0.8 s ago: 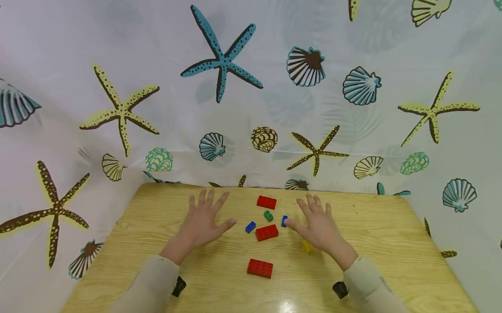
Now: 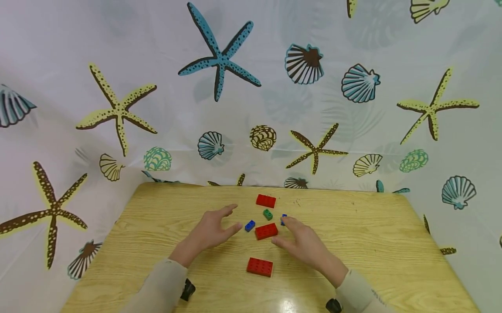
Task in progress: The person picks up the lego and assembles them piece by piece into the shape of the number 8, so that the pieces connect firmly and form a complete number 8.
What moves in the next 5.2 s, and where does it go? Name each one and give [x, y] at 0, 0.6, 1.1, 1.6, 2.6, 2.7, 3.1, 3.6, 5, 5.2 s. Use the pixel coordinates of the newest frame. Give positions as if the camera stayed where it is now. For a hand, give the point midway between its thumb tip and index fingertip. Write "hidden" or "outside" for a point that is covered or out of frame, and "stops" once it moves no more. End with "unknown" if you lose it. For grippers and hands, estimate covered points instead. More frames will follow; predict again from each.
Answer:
small blue lego brick: [249, 225] [249, 225] [249, 225] [249, 225] [250, 225] [250, 226] [249, 229] [247, 233] [246, 253] [246, 255]
left hand: [228, 209] [230, 213] [234, 214] [238, 215] [241, 219] [242, 220] [240, 223] [238, 227] [238, 245] [238, 247]
right hand: [261, 221] [254, 242] [253, 250] stops

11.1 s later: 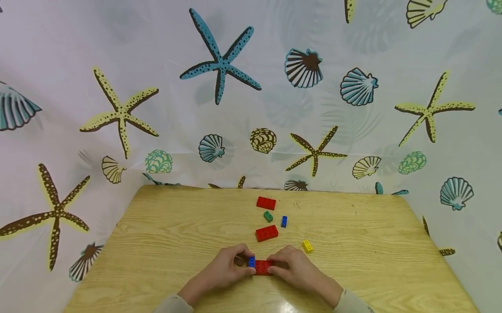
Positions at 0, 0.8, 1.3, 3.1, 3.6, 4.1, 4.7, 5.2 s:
small yellow lego brick: [307, 246] [307, 246] [307, 246] [304, 247] [300, 249] [291, 252] [280, 257] [275, 261]
right hand: [253, 253] [276, 237] [285, 235] [285, 237] [281, 239] [273, 243] [264, 248] [258, 252]

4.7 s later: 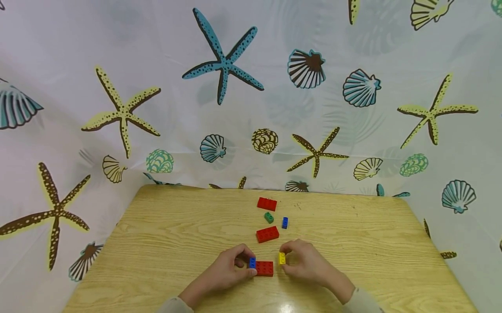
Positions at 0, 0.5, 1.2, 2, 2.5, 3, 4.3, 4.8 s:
small yellow lego brick: [282, 258] [276, 263] [273, 264] [272, 264] [271, 264] [271, 265] [273, 260] [275, 258]
left hand: [243, 253] [243, 252] [243, 252] [243, 252] [243, 253] [243, 252] [246, 250] [246, 242]
right hand: [265, 249] [259, 253] [256, 255] [256, 255] [255, 255] [255, 255] [256, 251] [257, 248]

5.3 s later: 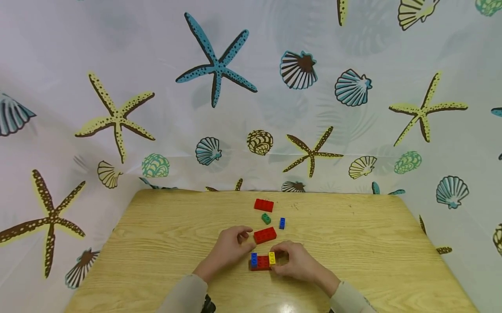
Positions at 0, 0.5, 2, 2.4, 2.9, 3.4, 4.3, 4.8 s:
large red lego brick: [265, 236] [265, 234] [265, 236] [266, 240] [266, 248] [266, 254] stops
left hand: [241, 230] [245, 229] [245, 230] [246, 233] [246, 240] [245, 245] stops

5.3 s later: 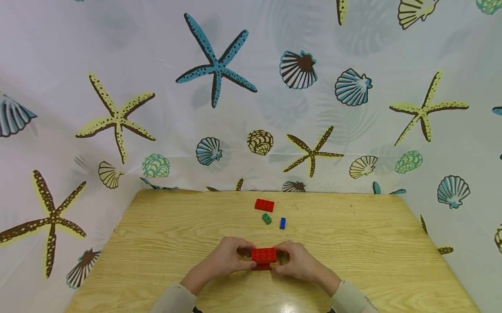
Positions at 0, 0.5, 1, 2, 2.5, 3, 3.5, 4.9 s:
small blue lego brick: [282, 223] [282, 223] [282, 223] [282, 223] [282, 223] [283, 223] [282, 223] [278, 236]
right hand: [255, 249] [254, 246] [254, 247] [261, 238] [269, 217] [268, 216] [266, 216] [262, 229]

